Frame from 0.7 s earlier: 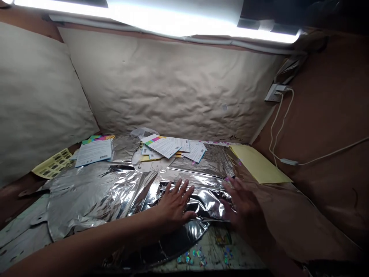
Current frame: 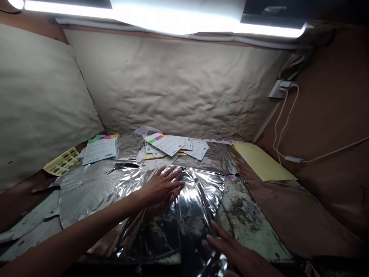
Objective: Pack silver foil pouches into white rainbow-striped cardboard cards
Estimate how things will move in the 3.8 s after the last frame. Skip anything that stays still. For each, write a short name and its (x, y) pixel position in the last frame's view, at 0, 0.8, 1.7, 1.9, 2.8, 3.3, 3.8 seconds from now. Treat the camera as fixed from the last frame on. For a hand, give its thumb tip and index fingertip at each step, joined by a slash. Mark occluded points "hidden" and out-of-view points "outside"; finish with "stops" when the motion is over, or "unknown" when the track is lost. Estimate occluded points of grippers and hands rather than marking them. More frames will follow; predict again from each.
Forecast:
folded silver foil pouch: (199, 214) (191, 209) (195, 221) (193, 221) (195, 208) (194, 205) (190, 207)
left hand: (175, 191)/(186, 185) (172, 233)/(177, 215) (171, 240)/(186, 222) (172, 241)/(185, 224) (183, 214)/(182, 215) (179, 206)/(175, 183) (192, 213)/(189, 190)
right hand: (224, 266)/(208, 232) (198, 213)/(199, 221) (215, 250)/(223, 211) (210, 273)/(206, 218) (206, 207)/(205, 202) (202, 203)/(212, 186) (193, 212)/(192, 188)

